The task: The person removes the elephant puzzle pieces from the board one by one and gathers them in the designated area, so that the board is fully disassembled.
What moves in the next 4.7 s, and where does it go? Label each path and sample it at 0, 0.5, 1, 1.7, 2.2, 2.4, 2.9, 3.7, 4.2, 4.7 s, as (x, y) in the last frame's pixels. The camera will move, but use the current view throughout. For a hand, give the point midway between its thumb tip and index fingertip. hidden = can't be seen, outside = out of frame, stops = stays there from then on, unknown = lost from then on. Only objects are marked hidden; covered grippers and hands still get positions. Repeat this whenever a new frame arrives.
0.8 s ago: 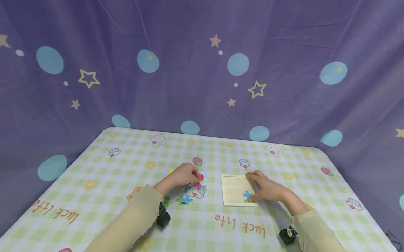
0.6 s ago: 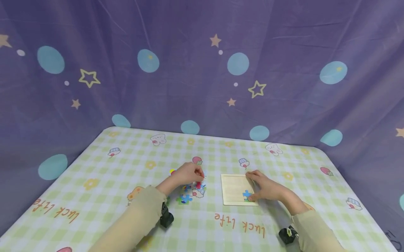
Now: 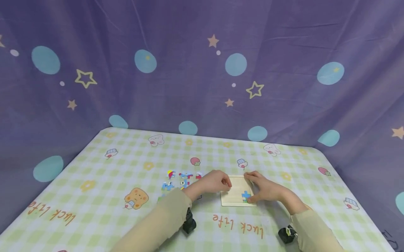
blue and green puzzle piece: (246, 197) (246, 197) (246, 197) (246, 197) (247, 196) (246, 196) (246, 197) (227, 191) (211, 193) (202, 197)
left hand: (225, 189) (239, 192) (241, 194) (241, 192) (239, 190) (238, 191) (238, 191) (221, 186) (206, 189) (198, 191)

